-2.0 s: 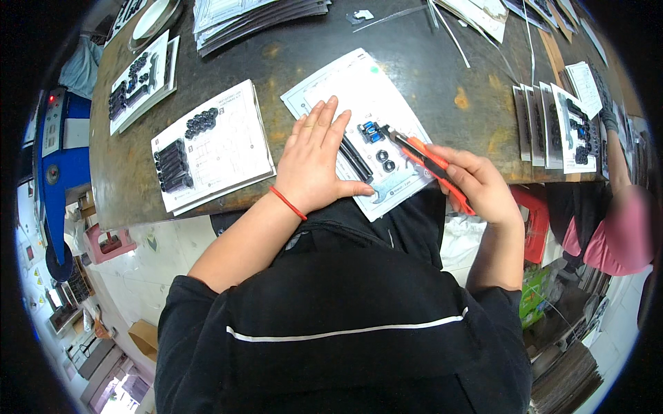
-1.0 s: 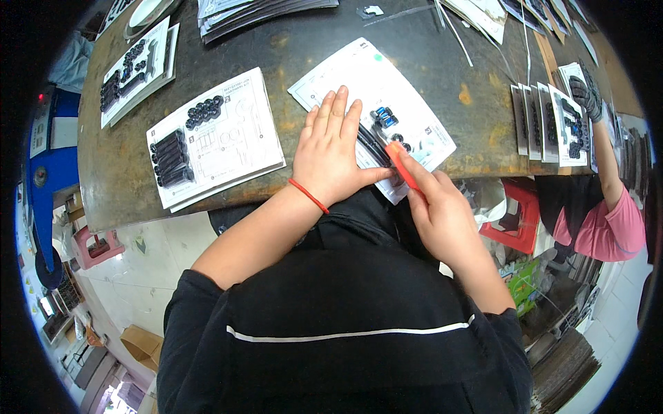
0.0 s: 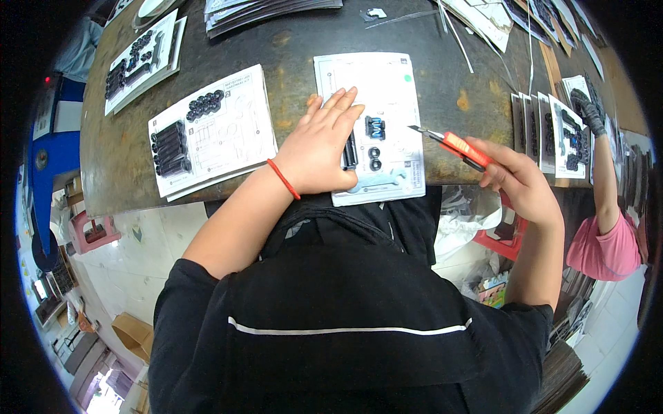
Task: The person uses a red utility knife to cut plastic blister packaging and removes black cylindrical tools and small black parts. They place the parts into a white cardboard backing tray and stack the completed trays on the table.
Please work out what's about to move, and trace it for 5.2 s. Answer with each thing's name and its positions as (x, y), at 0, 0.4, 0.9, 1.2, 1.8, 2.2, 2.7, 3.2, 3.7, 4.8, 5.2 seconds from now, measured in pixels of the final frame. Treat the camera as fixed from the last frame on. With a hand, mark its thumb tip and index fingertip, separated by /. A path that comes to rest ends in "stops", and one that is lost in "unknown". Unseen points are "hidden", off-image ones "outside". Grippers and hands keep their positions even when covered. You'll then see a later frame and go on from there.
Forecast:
red utility knife: (461, 149) (420, 116) (454, 97) (444, 86) (444, 86) (444, 86) (444, 86) (444, 86) (444, 91) (415, 179) (423, 196)
pack of short blue-tipped screws: (375, 127) (375, 127) (375, 127) (375, 127) (392, 133) (335, 121) (207, 128) (201, 133) stops
left hand: (349, 166)/(361, 104) (370, 166)/(349, 103) (373, 161)/(347, 100) (369, 162)/(343, 101) (371, 159)/(346, 104) (376, 158)/(350, 103) (377, 141)/(360, 99) (375, 157)/(350, 103) (358, 168)/(343, 109) (361, 178)/(346, 117) unknown
right hand: (486, 169)/(468, 138) (442, 120)/(421, 105) (465, 116)/(451, 91) (394, 115)/(408, 98) (390, 146)/(396, 128) (365, 130)/(361, 89) (220, 133)/(209, 117) (382, 79)/(390, 60) (454, 118)/(465, 103) (440, 193)/(426, 173) (444, 211)/(431, 189)

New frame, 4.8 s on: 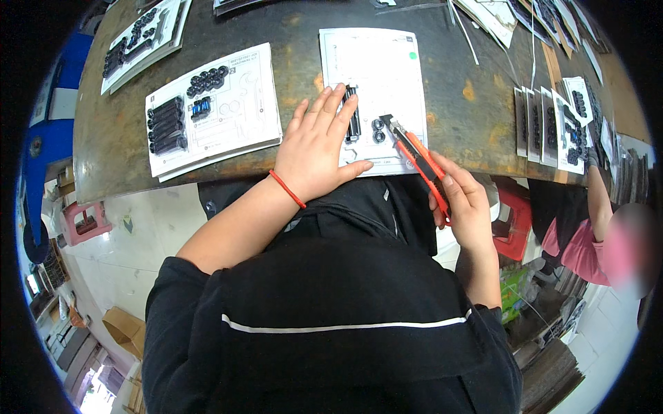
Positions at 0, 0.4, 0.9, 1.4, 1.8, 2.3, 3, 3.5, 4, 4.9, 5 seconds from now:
red utility knife: (420, 164) (428, 181) (436, 175) (394, 160) (414, 168) (446, 144) (459, 132) (459, 96) stops
white backing card with green dot: (375, 100) (375, 100) (376, 94) (376, 93) (375, 93) (377, 93) (402, 104) (392, 81) stops
pack of two black nuts: (378, 130) (378, 130) (378, 130) (378, 130) (378, 130) (378, 130) (378, 130) (378, 130) (389, 112) (394, 109) (394, 109)
right hand: (445, 178)/(431, 158) (450, 196)/(436, 174) (452, 202)/(446, 171) (400, 201)/(401, 157) (434, 204)/(416, 166) (492, 162)/(456, 143) (486, 149)/(459, 125) (392, 124)/(408, 100) (396, 116)/(403, 105) (403, 106)/(400, 98) (403, 106)/(400, 97)

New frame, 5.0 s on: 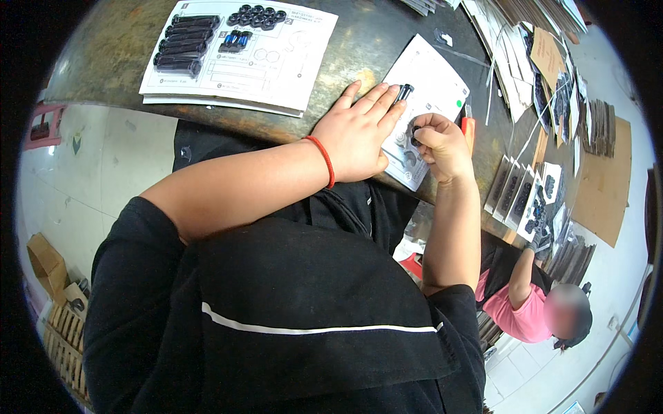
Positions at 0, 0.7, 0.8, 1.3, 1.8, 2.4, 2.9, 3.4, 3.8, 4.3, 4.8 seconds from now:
pack of two black nuts: (415, 135) (418, 136) (416, 133) (423, 124) (363, 128) (265, 107) (270, 50) (268, 55) stops
left hand: (380, 148)/(399, 100) (379, 145)/(400, 100) (378, 145)/(400, 101) (382, 129)/(394, 110) (345, 111)/(364, 111) (266, 103)/(298, 88) (256, 128)/(285, 122) (267, 138)/(290, 128) (241, 88)/(248, 58) (255, 90)/(264, 53) (259, 145)/(279, 130)
right hand: (414, 133)/(415, 124) (414, 133)/(418, 121) (407, 130)/(413, 120) (401, 125)/(417, 112) (356, 143)/(373, 122) (296, 128)/(294, 101) (288, 68)/(298, 53) (281, 77)/(290, 57) (287, 74)/(295, 57) (285, 73)/(291, 60) (457, 133)/(475, 124)

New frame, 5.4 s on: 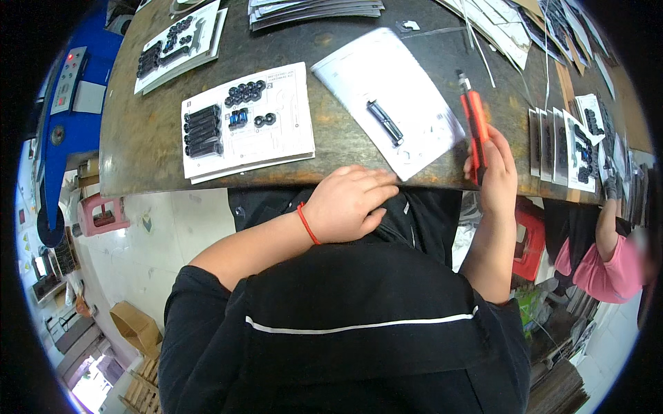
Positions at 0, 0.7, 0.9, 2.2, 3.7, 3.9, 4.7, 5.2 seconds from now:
red utility knife: (477, 126) (426, 121) (444, 141) (448, 194) (439, 204) (441, 204) (441, 208) (429, 180)
white backing card with green dot: (392, 101) (387, 104) (386, 105) (414, 118) stops
pack of two long black bolts: (385, 122) (385, 122) (385, 122) (385, 122) (436, 131) (427, 125) (423, 116) (422, 119)
left hand: (378, 212)/(395, 187) (379, 150)/(348, 90) unknown
right hand: (487, 139)/(479, 124) (440, 139)/(426, 113) (461, 155)/(443, 130) (449, 223)/(455, 194) (446, 226)/(450, 198) (447, 228)/(453, 199) (443, 229)/(453, 196) (436, 209)/(436, 178)

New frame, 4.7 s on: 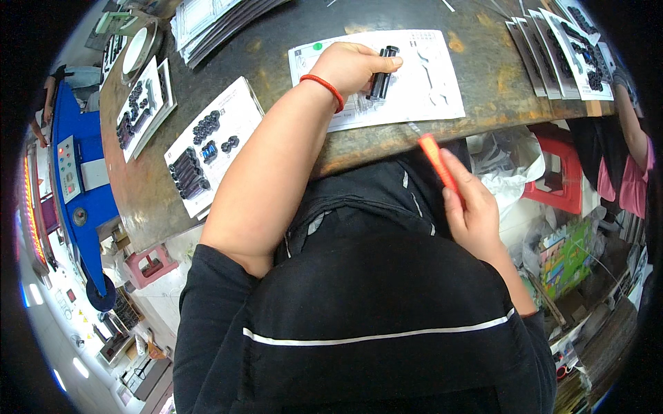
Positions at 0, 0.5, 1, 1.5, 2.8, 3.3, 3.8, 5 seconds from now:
red utility knife: (439, 166) (414, 140) (426, 146) (364, 54) (406, 52) (488, 116) (472, 162) (432, 138)
pack of two long black bolts: (382, 73) (384, 77) (374, 54) (324, 144) (228, 169) stops
left hand: (401, 65)/(389, 70) (405, 71)/(389, 76) (384, 37)/(382, 45) (340, 145)/(330, 143) (295, 177)/(286, 161) (420, 134)/(409, 75) unknown
right hand: (448, 189)/(444, 150) (431, 170)/(417, 136) (443, 169)/(428, 137) (370, 115)/(340, 86) (428, 74)/(434, 51) (502, 127)/(496, 101) (487, 172)/(476, 148) (430, 171)/(441, 124)

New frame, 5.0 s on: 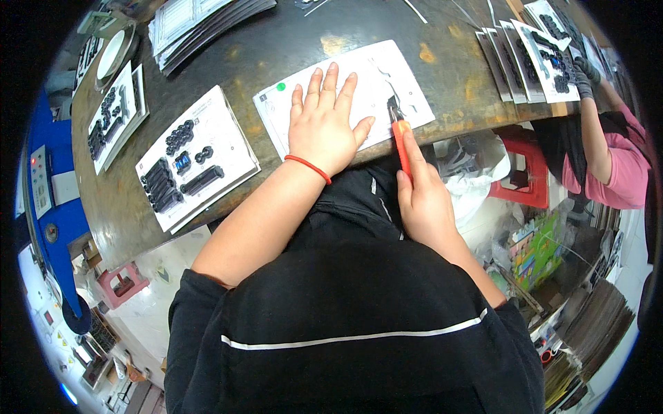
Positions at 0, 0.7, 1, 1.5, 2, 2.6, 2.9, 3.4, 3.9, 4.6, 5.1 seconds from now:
red utility knife: (402, 145) (417, 164) (436, 154) (416, 154) (450, 159) (450, 116) (463, 110) (449, 181) (438, 179) (435, 152) (436, 57)
white backing card with green dot: (345, 101) (345, 102) (345, 102) (345, 102) (344, 103) (346, 123) (345, 124) (347, 125) (349, 126) (337, 114) (342, 116)
small flat metal wrench: (397, 91) (397, 91) (397, 91) (397, 91) (397, 91) (397, 91) (397, 91) (397, 91) (397, 91) (388, 122) (391, 108)
right hand: (400, 177)/(411, 132) (416, 194)/(413, 158) (448, 186)/(436, 153) (416, 182)/(420, 144) (464, 187)/(451, 146) (471, 121)/(458, 105) (479, 111)/(461, 100) (467, 184)/(452, 173) (452, 190)/(447, 160) (454, 172)/(447, 148) (427, 104)/(426, 71)

